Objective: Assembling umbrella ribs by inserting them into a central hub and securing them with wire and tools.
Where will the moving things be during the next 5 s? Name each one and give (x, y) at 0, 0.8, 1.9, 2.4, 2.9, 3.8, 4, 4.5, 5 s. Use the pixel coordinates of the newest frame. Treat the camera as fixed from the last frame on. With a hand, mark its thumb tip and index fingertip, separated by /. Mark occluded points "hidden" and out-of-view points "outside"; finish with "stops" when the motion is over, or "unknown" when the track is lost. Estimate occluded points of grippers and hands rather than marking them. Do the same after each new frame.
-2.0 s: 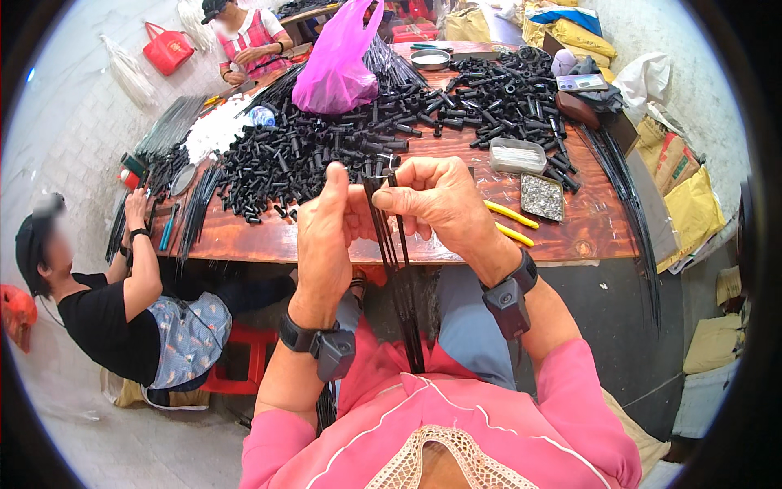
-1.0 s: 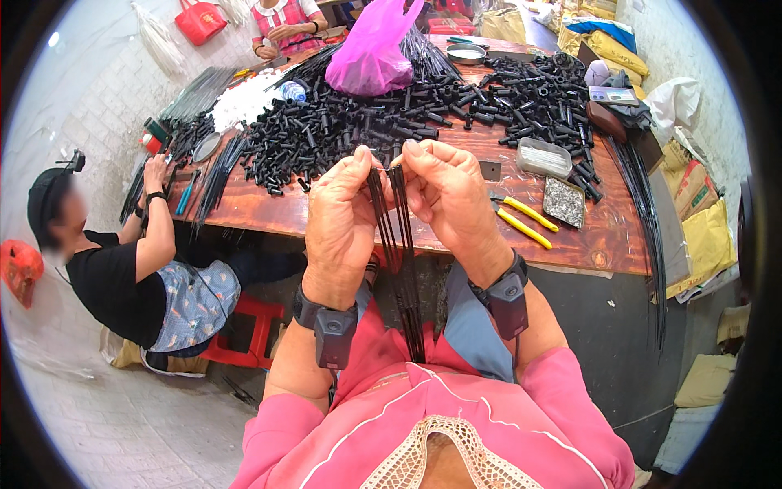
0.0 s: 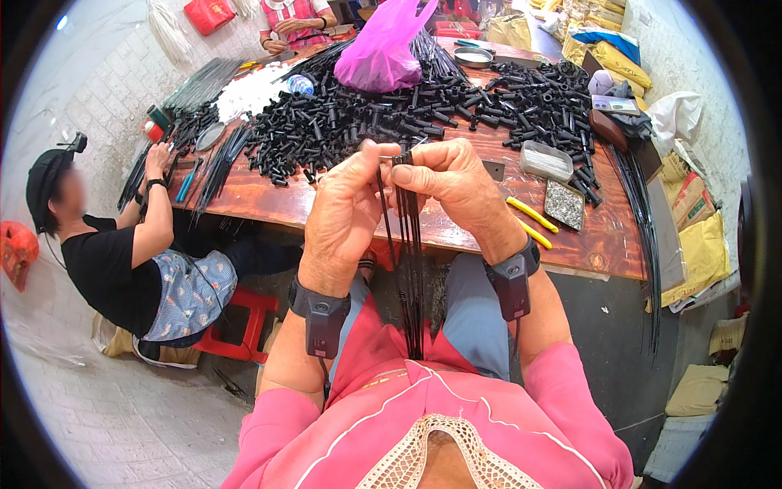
bundle of black umbrella ribs: (409, 254) (426, 236) (437, 238) (431, 257) (414, 267) (417, 262) (416, 263) stops
black plastic hub: hidden hidden (330, 185) (345, 185) (370, 185) (395, 147) (396, 152) (389, 161) (389, 160)
left hand: (369, 147)/(388, 150) (350, 181)/(354, 172) (333, 186)/(327, 182) (313, 167)/(319, 149) (380, 123)/(385, 119) (380, 138)/(388, 132) (379, 141)/(396, 141) (381, 170)/(393, 148) (378, 165)/(391, 146)
right hand: (392, 169)/(410, 194) (421, 155)/(421, 168) (445, 153)/(439, 164) (435, 181)/(425, 186) (396, 196)/(396, 206) (395, 178)/(408, 195) (395, 184)/(423, 203) (387, 191)/(394, 199) (398, 179)/(397, 197)

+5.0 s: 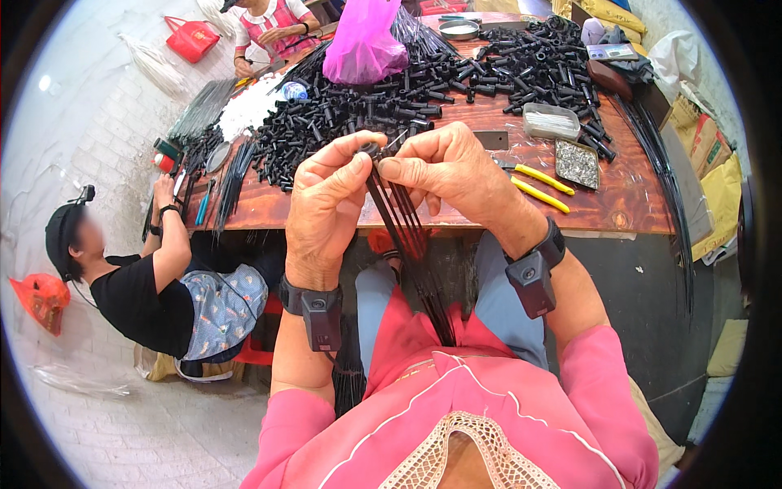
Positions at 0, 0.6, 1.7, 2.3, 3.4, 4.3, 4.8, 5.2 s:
bundle of black umbrella ribs: (413, 251) (404, 270) (425, 247) (433, 252) (395, 235) (388, 246) stops
black plastic hub: (373, 152) (360, 185) (410, 142) (422, 153) (368, 144) (356, 156) (352, 158) (342, 164)
left hand: (362, 159)/(374, 137) (333, 194)/(379, 164) (395, 159)/(401, 155) (415, 172)/(420, 139) (394, 176)/(391, 145) (360, 178)/(360, 133) (379, 172)/(360, 141) (370, 179)/(352, 146)
right hand: (383, 168)/(389, 186) (374, 195)/(395, 212) (409, 167)/(406, 173) (429, 183)/(426, 202) (392, 241)/(375, 244) (374, 245)/(362, 258) (366, 243)/(360, 255) (381, 213)/(388, 184)

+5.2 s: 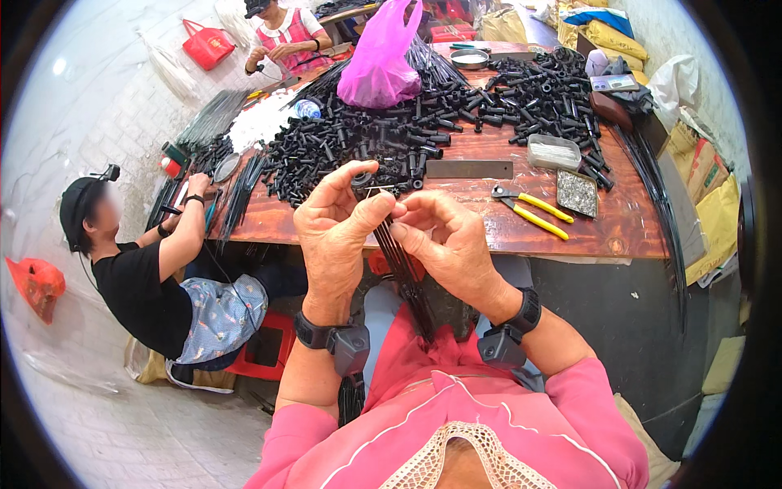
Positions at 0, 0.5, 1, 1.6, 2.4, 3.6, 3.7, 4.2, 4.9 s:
bundle of black umbrella ribs: (398, 260) (398, 267) (403, 276) (405, 277) (412, 251) (396, 298) stops
black plastic hub: (363, 182) (361, 189) (371, 205) (375, 216) (377, 211) (371, 262) (371, 265) (382, 269) (387, 284)
yellow-handled cutting pliers: (530, 210) (530, 210) (530, 210) (530, 210) (530, 210) (503, 234) (454, 265) (426, 264) (438, 273)
left hand: (388, 198)/(373, 165) (382, 198)/(371, 169) (385, 211)/(390, 189) (345, 219)/(392, 234) (351, 206)/(390, 197) (336, 250)/(396, 251) (337, 253)/(399, 243) (362, 255)/(408, 243) (413, 305)/(408, 245)
right hand: (396, 231)/(402, 204) (395, 236)/(401, 205) (394, 278)/(382, 269) (413, 224)/(406, 196) (428, 227)/(436, 216) (493, 256)/(483, 249) (464, 287)/(450, 263) (451, 261)/(427, 225) (457, 294)/(443, 271)

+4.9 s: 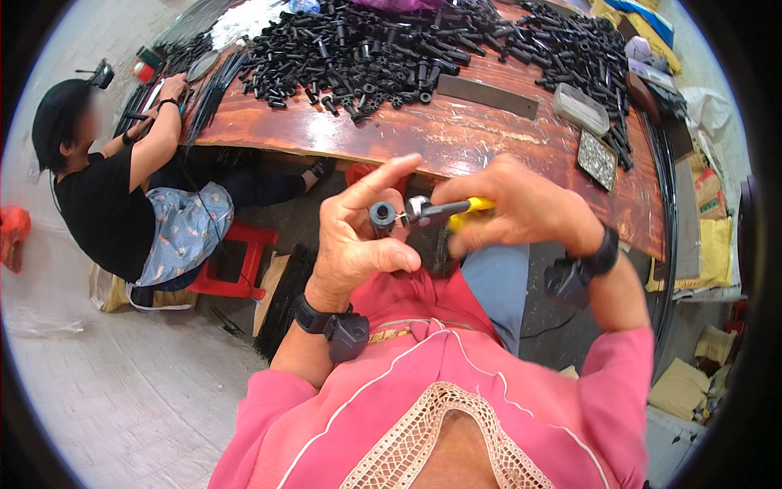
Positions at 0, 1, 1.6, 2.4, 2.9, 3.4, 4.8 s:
bundle of black umbrella ribs: (393, 238) (390, 234) (412, 228) (413, 230) (415, 236) (422, 245) (455, 223)
black plastic hub: (382, 214) (382, 218) (407, 213) (396, 177) (399, 174) (409, 173) (437, 176)
yellow-handled cutting pliers: (452, 210) (460, 220) (481, 253) (459, 203) (461, 193) (486, 190) (615, 133)
left hand: (417, 249)/(415, 167) (434, 258)/(436, 194) (441, 259)/(450, 203) (353, 133)/(436, 160) (362, 131)/(435, 158) (374, 134)/(443, 156) (427, 181)/(455, 181)
right hand: (464, 239)/(450, 207) (478, 245)/(472, 202) (512, 311)/(491, 307) (477, 228)/(472, 179) (478, 202)/(491, 171) (508, 193)/(518, 188) (590, 150)/(589, 138)

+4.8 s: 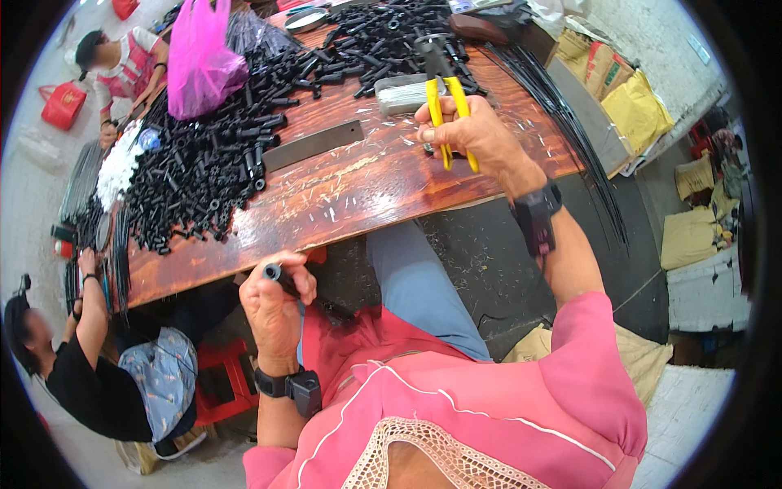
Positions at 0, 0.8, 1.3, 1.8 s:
bundle of black umbrella ribs: (312, 300) (294, 333) stops
black plastic hub: (274, 271) (266, 296) stops
yellow-handled cutting pliers: (445, 98) (302, 215) (298, 220) (300, 226)
left hand: (259, 288)/(300, 259) (251, 310)/(269, 249) (253, 311)/(271, 245) (246, 312)/(270, 246)
right hand: (423, 135)/(420, 122) (274, 278)/(265, 256) (274, 281)/(270, 266) (276, 284)/(270, 269)

